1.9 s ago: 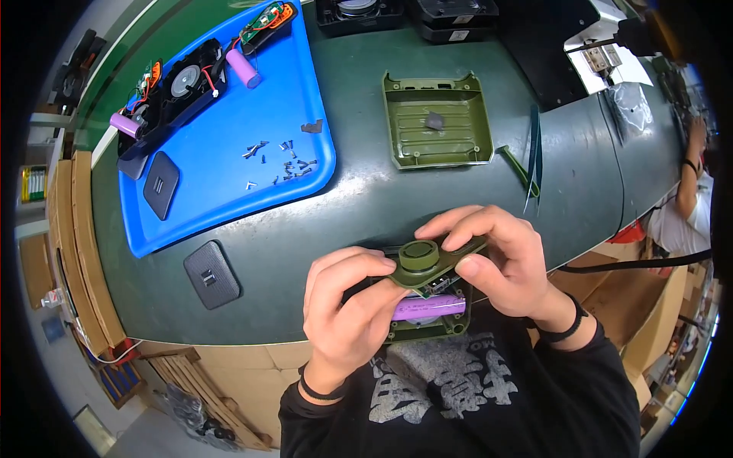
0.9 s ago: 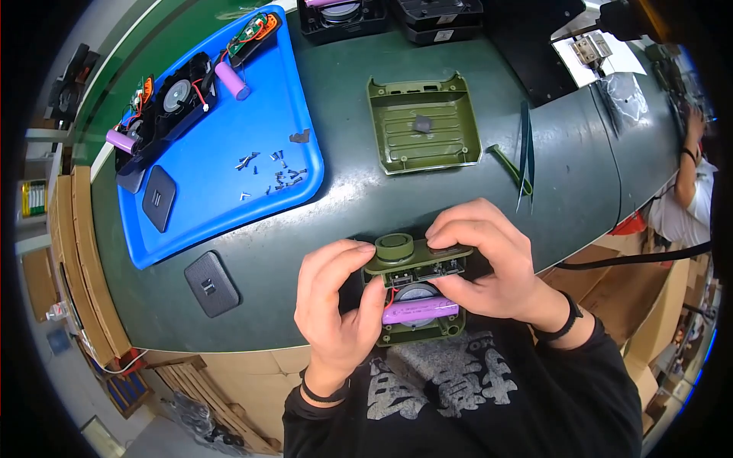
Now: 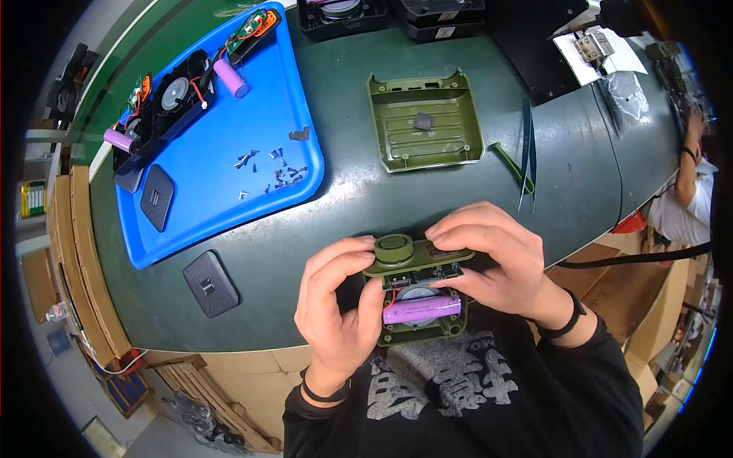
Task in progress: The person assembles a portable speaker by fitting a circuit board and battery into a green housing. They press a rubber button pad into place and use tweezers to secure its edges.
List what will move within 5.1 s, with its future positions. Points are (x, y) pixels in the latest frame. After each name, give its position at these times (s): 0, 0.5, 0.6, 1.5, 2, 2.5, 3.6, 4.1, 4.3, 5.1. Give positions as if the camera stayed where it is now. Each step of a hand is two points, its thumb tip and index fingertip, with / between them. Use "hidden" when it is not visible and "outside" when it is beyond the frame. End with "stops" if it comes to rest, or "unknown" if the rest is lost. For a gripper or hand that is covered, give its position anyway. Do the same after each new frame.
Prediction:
right hand: (431, 280)/(440, 240) (431, 298)/(433, 249) (432, 295)/(435, 248) (434, 279)/(432, 238) (427, 273)/(432, 232) (427, 270)/(432, 233) (432, 278)/(435, 244) (432, 279)/(436, 247) (431, 280)/(435, 250) (423, 277)/(433, 239)

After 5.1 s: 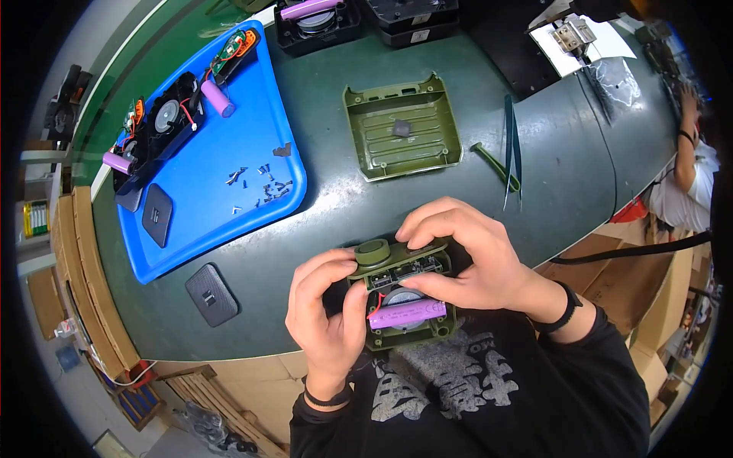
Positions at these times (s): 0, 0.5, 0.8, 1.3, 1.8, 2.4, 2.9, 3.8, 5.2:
green control panel with knob and circuit board: (397, 256) (394, 254) (396, 259) (400, 268) (404, 281) (398, 281) (400, 277) stops
left hand: (364, 276)/(343, 264) (360, 273)/(338, 259) (383, 292)/(351, 265) (428, 287)/(396, 247) (432, 298)/(392, 263) (427, 294)/(392, 256) (428, 294)/(388, 263) (419, 288)/(397, 251) (422, 289)/(392, 258)
right hand: (408, 281)/(413, 245) (412, 272)/(410, 240) (412, 277)/(410, 250) (421, 275)/(406, 250) (417, 276)/(400, 252) (414, 273)/(398, 257) (417, 280)/(400, 252) (413, 270)/(389, 245) (416, 268)/(389, 247)

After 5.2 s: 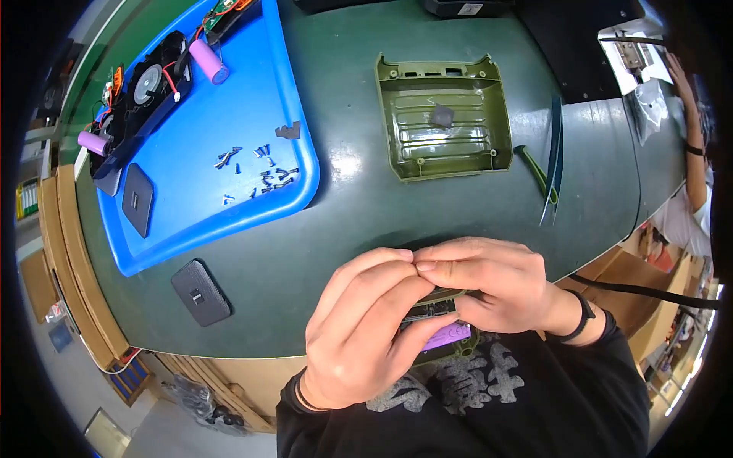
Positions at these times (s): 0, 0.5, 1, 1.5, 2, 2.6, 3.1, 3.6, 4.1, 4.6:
green speaker housing with purple battery: (438, 332) (437, 333) (435, 343) (431, 343) (435, 343) (439, 344) (436, 350) (430, 350) (432, 354) (434, 356)
green control panel with knob and circuit board: (431, 298) (432, 292) (411, 294) (405, 293) (416, 293) (428, 303) (413, 312) (411, 313) (419, 311) (436, 311)
left hand: (449, 312)/(422, 278) (442, 313)/(420, 281) (426, 330)/(394, 294) (392, 325)/(360, 282) (410, 320)/(403, 293) (402, 326)/(415, 309) (404, 318)/(401, 264) (420, 323)/(421, 266) (393, 342)/(410, 314) (402, 326)/(417, 313)
right hand: (442, 284)/(420, 266) (438, 291)/(422, 265) (433, 305)/(435, 273) (434, 311)/(440, 275) (435, 308)/(439, 274) (438, 306)/(435, 285) (447, 308)/(441, 301) (447, 314)/(439, 312) (431, 321)/(439, 296) (435, 323)/(448, 294)

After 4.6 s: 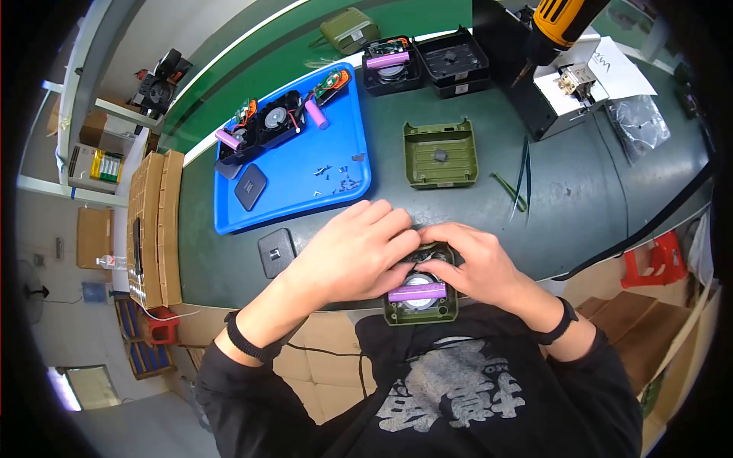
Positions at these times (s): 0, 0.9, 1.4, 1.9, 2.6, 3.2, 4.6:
green speaker housing with purple battery: (418, 290) (415, 278) (415, 276) (415, 275) (420, 276) stops
right hand: (422, 267)/(426, 239) (435, 253)/(425, 236) (434, 254)/(423, 237) (427, 258)/(421, 230) (430, 261)/(422, 235) (427, 258)/(421, 234) (429, 248)/(427, 236)

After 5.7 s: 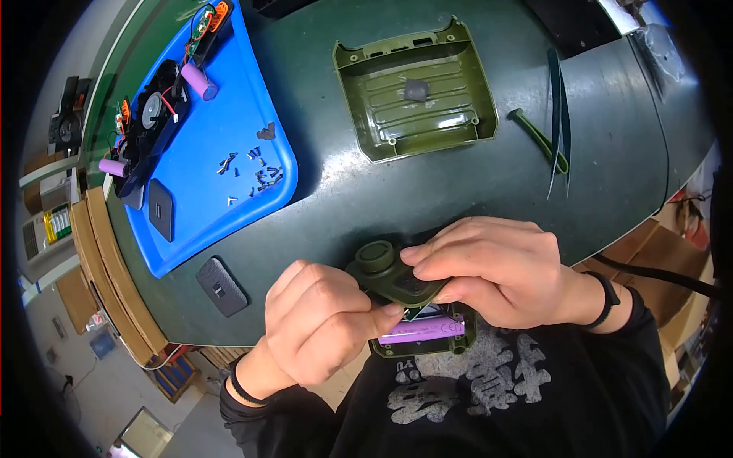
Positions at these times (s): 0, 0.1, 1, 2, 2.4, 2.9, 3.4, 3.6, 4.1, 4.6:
green control panel with knob and circuit board: (396, 278) (396, 278) (395, 270) (403, 271) (403, 270) stops
dark teal tweezers: (559, 114) (559, 114) (559, 114) (559, 114) (559, 114) (568, 118) (666, 210) (601, 280) (567, 347) (567, 319)
left hand: (393, 313)/(385, 307) (394, 312)/(384, 308) (374, 311)/(380, 286) (367, 312)/(384, 296) (367, 313)/(386, 294) (369, 309)/(387, 292) (374, 310)/(389, 288) (378, 320)/(387, 284) (376, 312)/(389, 286) (381, 316)/(395, 282)
right hand: (428, 295)/(427, 264) (428, 295)/(427, 264) (427, 284)/(424, 258) (482, 279)/(477, 246) (551, 168)/(574, 106) (573, 167)/(565, 113) (600, 314)/(570, 160) (539, 359)/(526, 315) (477, 379)/(476, 346) (490, 375)/(474, 334)

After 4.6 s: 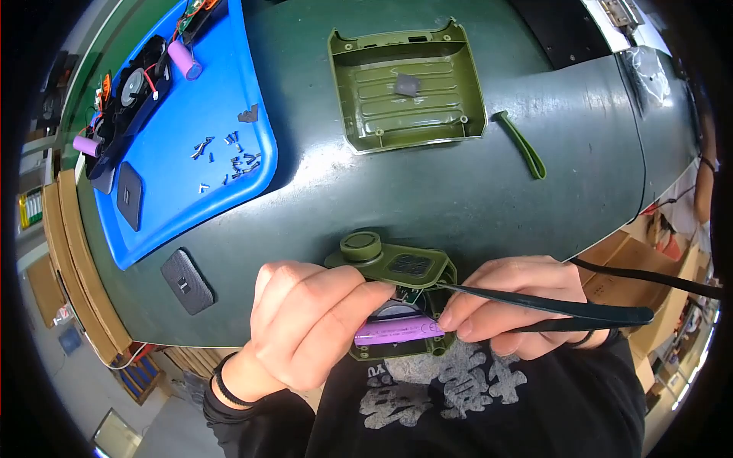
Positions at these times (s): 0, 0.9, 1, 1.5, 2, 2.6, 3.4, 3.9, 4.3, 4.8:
dark teal tweezers: (555, 313) (571, 298) (562, 298) (538, 297) (529, 288) (520, 299) (520, 299) (525, 295) stops
left hand: (358, 315)/(375, 278) (350, 294)/(365, 283) (343, 291)/(357, 286) (365, 304)/(386, 276) (358, 295)/(392, 283) (361, 300)/(384, 295) (359, 300)/(381, 298) (355, 296)/(377, 298) (346, 296)/(369, 292) (363, 297)/(383, 286)
right hand: (481, 372)/(459, 332) (489, 334)/(491, 309) (477, 321)/(488, 296) (443, 310)/(458, 284) (438, 300)/(458, 277) (445, 311)/(446, 283) (444, 313)/(442, 282) (450, 310)/(449, 281) (451, 305)/(451, 274) (455, 309)/(448, 273)

